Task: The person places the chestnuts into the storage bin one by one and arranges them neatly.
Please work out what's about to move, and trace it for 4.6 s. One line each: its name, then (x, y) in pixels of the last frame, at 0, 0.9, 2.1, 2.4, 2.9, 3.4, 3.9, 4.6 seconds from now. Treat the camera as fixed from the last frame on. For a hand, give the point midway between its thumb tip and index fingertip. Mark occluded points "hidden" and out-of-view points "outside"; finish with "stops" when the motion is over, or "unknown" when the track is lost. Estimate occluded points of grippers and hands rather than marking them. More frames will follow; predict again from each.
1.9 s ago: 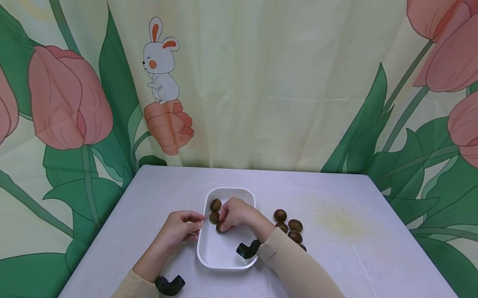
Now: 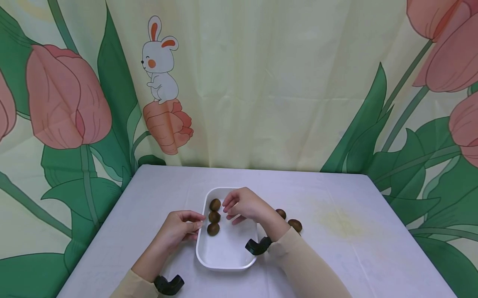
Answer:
right hand: (227, 211) (244, 207) (276, 208) (284, 211) (296, 216) (298, 222) (296, 227) (294, 223)

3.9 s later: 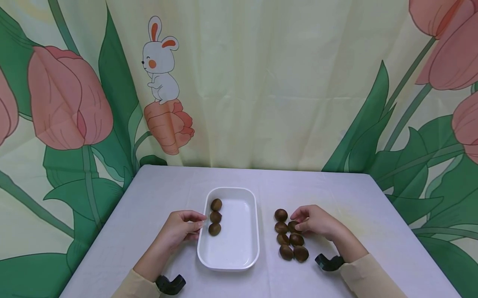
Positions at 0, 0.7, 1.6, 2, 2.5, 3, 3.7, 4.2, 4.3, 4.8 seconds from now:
brown chestnut: (294, 226) (293, 221) (273, 218) (258, 216) (241, 215) (228, 219) (219, 225) (218, 233) (218, 234) (216, 238)
right hand: (297, 227) (295, 222) (275, 218) (260, 216) (243, 215) (229, 220) (218, 229) (219, 234) stops

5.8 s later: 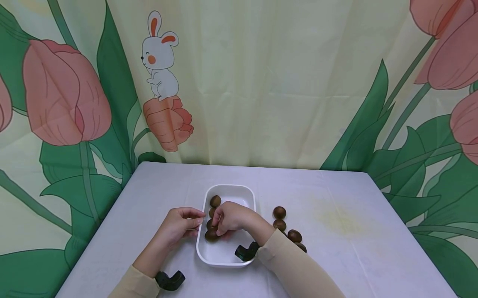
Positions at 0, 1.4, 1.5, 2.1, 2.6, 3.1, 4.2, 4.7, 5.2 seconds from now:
right hand: (219, 233) (246, 213) (249, 211) (268, 209) (279, 214) (283, 220) (286, 221) (284, 212) (281, 213)

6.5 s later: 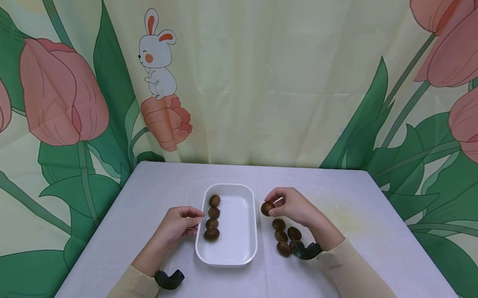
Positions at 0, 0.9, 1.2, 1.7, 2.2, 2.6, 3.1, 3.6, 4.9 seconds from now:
brown chestnut: (267, 209) (244, 225) (234, 233) (224, 242) (220, 249) (219, 250) (219, 250) (216, 248) (209, 249)
right hand: (270, 209) (246, 226) (236, 234) (225, 244) (222, 252) (221, 253) (222, 253) (218, 251) (220, 242)

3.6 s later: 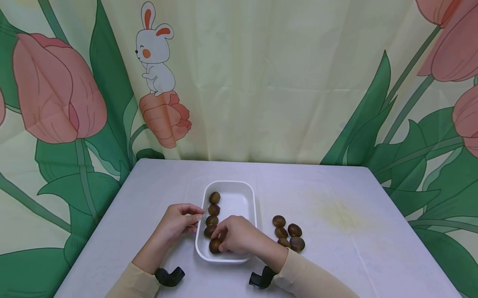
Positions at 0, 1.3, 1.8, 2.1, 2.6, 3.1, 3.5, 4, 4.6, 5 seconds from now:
right hand: (218, 249) (219, 240) (228, 228) (239, 222) (264, 216) (280, 216) (290, 218) (298, 225) (296, 231) (294, 233)

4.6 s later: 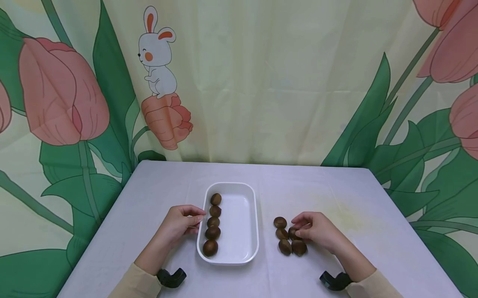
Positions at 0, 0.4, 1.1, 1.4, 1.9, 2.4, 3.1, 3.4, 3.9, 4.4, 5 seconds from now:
brown chestnut: (295, 233) (293, 233) (292, 225) (289, 222) (280, 211) (271, 205) (255, 197) (249, 196) (237, 195) (228, 195) (226, 197)
right hand: (297, 231) (295, 233) (294, 226) (290, 222) (282, 210) (273, 203) (257, 196) (251, 194) (239, 194) (230, 194) (227, 198)

